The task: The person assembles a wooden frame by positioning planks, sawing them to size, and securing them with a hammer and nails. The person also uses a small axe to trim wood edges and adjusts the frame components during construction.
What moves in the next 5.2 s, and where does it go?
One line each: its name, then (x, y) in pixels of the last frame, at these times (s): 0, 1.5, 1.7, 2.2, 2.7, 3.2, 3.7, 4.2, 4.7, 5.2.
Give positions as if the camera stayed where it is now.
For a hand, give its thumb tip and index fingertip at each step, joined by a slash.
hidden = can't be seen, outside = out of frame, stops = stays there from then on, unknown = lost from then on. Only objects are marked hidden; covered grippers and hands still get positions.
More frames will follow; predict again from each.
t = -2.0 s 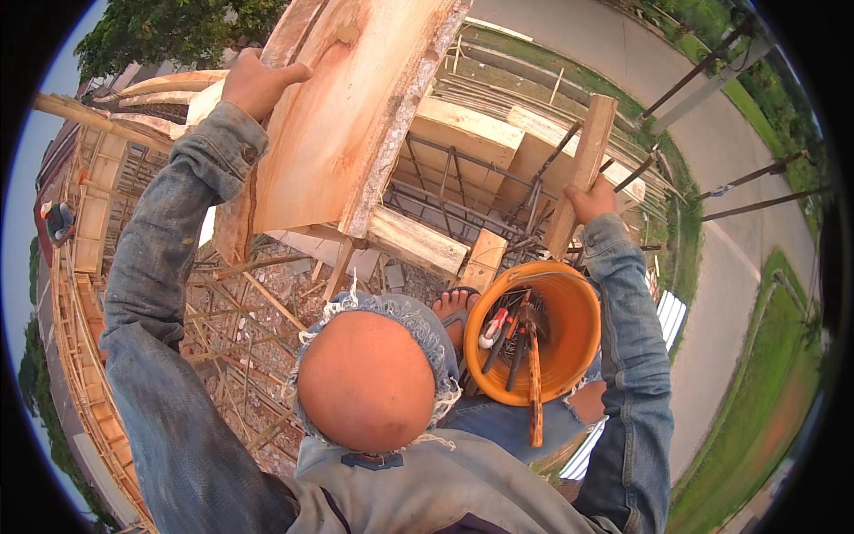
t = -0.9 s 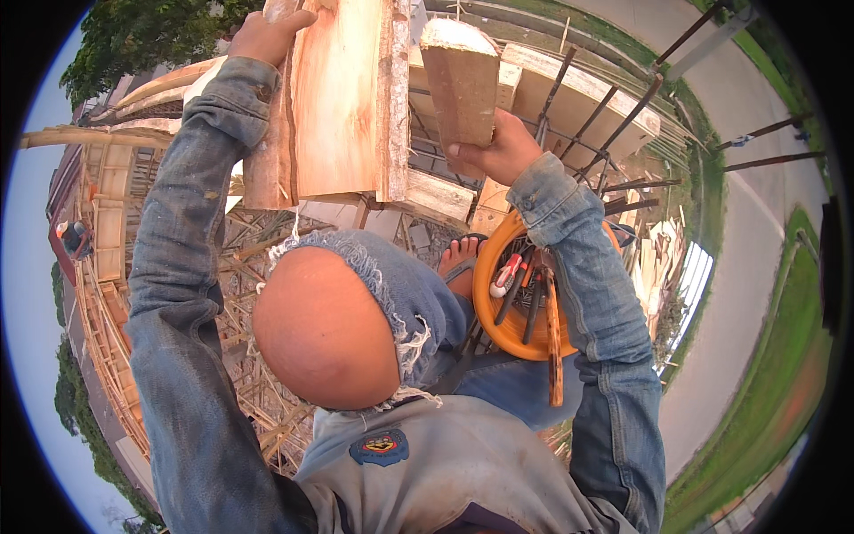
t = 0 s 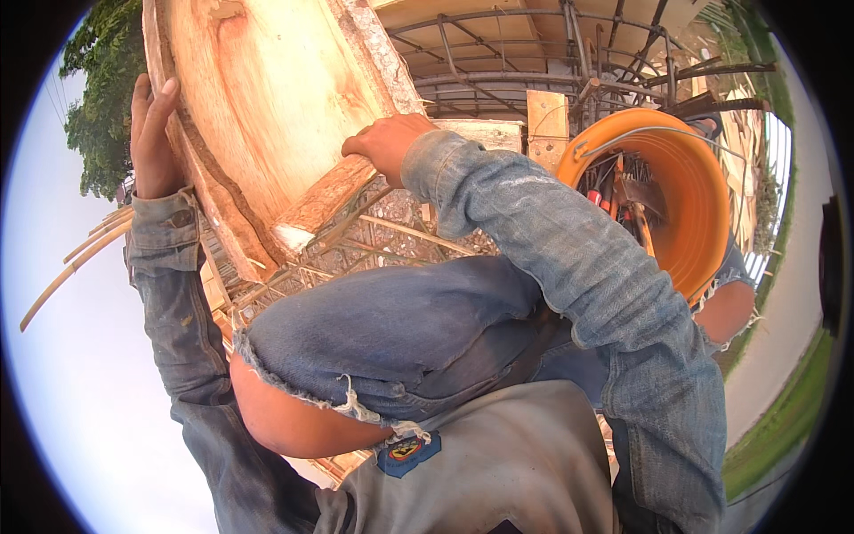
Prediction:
wooden panel with edge rails: (274, 87) (299, 91) (292, 106) (315, 143) (312, 151) (315, 141) (310, 154) (326, 106) (332, 108) (315, 113)
short wooden batten: (334, 198) (315, 194) (324, 193) (348, 163) (356, 171) (360, 170) (354, 173) (356, 165) (372, 180) (369, 184)
small axe with wooden handle: (643, 227) (643, 227) (643, 227) (643, 227) (643, 227) (643, 227) (643, 227) (643, 227) (647, 227) (659, 292)
left hand: (173, 82)/(167, 72) (267, 247)/(279, 206) (271, 238)/(286, 194) (276, 217)/(297, 177) (280, 223)/(304, 183) (286, 224)/(307, 184) (278, 229)/(303, 187) (293, 212)/(308, 174) (288, 211)/(299, 177) (300, 224)/(310, 183)
right hand: (384, 166)/(349, 155) (376, 166)/(351, 148) (397, 159)/(360, 132) (411, 131)/(398, 106) (415, 154)/(407, 124) (423, 138)/(400, 121) (424, 145)/(413, 129) (427, 145)/(418, 115) (632, 281)/(653, 241) (651, 322)/(654, 286)

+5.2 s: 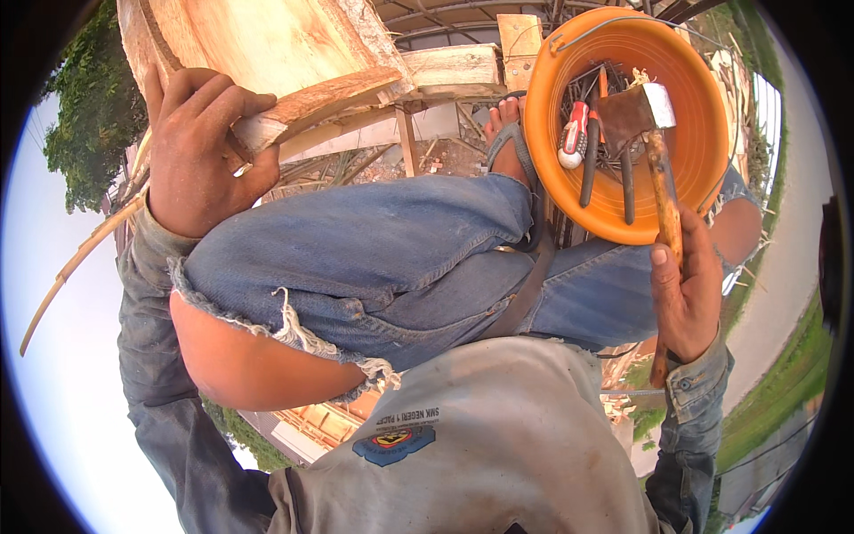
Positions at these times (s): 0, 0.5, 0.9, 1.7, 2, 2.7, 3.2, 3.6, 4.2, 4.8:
wooden panel with edge rails: (260, 37) (255, 20) (240, 25) (254, 12) outside (256, 44) outside outside outside outside
short wooden batten: (320, 101) (325, 101) (299, 115) (297, 117) (322, 99) (325, 114) outside outside outside outside
small axe with wooden handle: (663, 200) (487, 133) (404, 151) (392, 156) (452, 149) (457, 157) (467, 146) (529, 91) outside outside
left hand: (250, 151)/(258, 106) (251, 156)/(254, 112) (246, 157)/(249, 117) (250, 149)/(254, 119) (268, 142)/(238, 88) (201, 169)/(212, 147) (267, 57)/(274, 41) (351, 15)/(354, 7) outside outside
right hand: (660, 234)/(656, 196) (459, 189)/(455, 177) (391, 181)/(409, 187) (390, 177)/(408, 181) (437, 167)/(445, 177) (445, 178)/(453, 185) (460, 175)/(465, 178) (519, 124)/(518, 109) outside outside

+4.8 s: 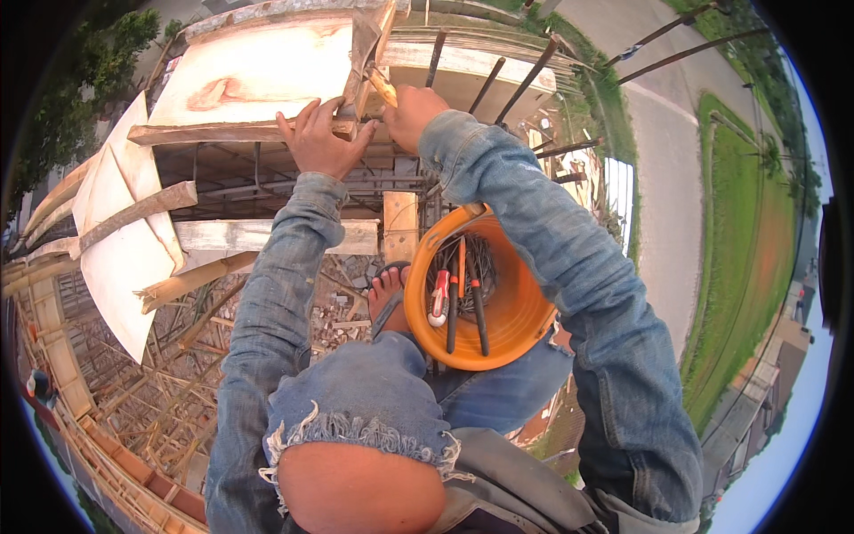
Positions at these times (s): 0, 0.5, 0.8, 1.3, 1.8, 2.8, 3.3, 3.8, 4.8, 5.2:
wooden panel with edge rails: (264, 73) (264, 72) (265, 73) (268, 63) (265, 63) (263, 74) (264, 76) (259, 73) (179, 94) (214, 139)
short wooden batten: (372, 64) (371, 63) (373, 60) (377, 36) (381, 31) (368, 64) (370, 66) (354, 77) (191, 220) (224, 220)
small axe with wooden handle: (380, 84) (384, 84) (378, 81) (340, 48) (332, 52) (338, 48) (347, 60) (337, 50) (241, 155) (285, 177)
left hand: (361, 117)/(324, 96) (358, 119)/(336, 117) (356, 118)/(333, 118) (355, 128)/(336, 117) (359, 130)/(337, 120) (272, 132)/(280, 136) (270, 125)/(282, 115) (246, 107)/(256, 101) (88, 93)/(106, 111) (156, 102)/(153, 127)
right hand: (384, 110)/(401, 111) (387, 108)/(403, 106) (379, 104)/(395, 102) (346, 73)/(362, 56) (348, 74)/(358, 53) (358, 76)/(366, 54) (351, 83)/(357, 69) (334, 77)/(345, 66) (206, 218)/(214, 180) (244, 216)/(251, 187)

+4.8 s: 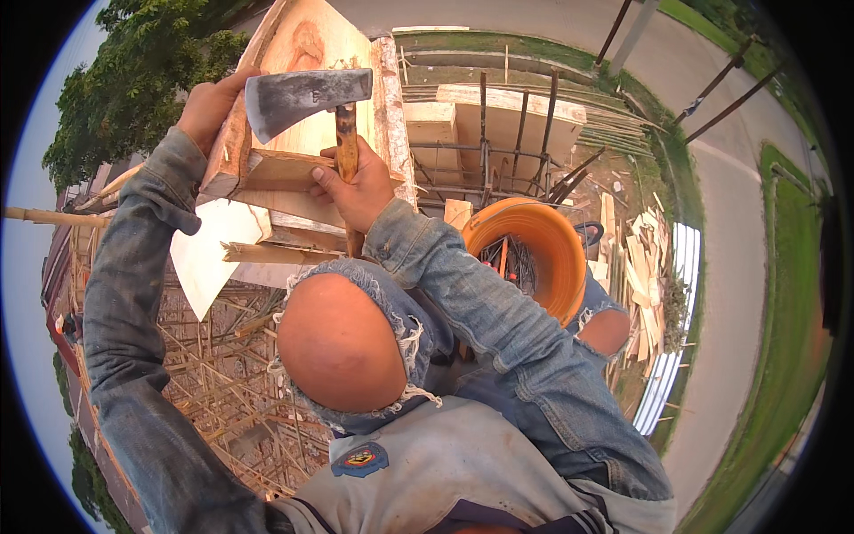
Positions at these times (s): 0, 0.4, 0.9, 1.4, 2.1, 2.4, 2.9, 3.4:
wooden panel with edge rails: (314, 93) (328, 130) (339, 139) (342, 143) (352, 183) (357, 187) (357, 179) (356, 178)
short wooden batten: (304, 172) (324, 187) (354, 213) (346, 224) (364, 219) (368, 223) (371, 226) (360, 228)
small axe with wooden handle: (347, 140) (372, 167) (394, 201) (390, 208) (424, 159) (412, 170) (403, 186) (415, 185)
left hand: (254, 73)/(261, 90) (297, 95)/(286, 113) (318, 134)/(286, 112) (302, 237)/(318, 209) (299, 222)/(310, 216) (302, 222)/(312, 216) (301, 225)/(318, 211) (298, 224)/(316, 209)
right hand: (316, 173)/(325, 153) (339, 185)/(347, 170) (359, 217)/(365, 197) (353, 231)/(364, 208) (429, 172)/(429, 163) (428, 190)/(427, 181) (425, 197)/(419, 191) (397, 223)/(414, 204)

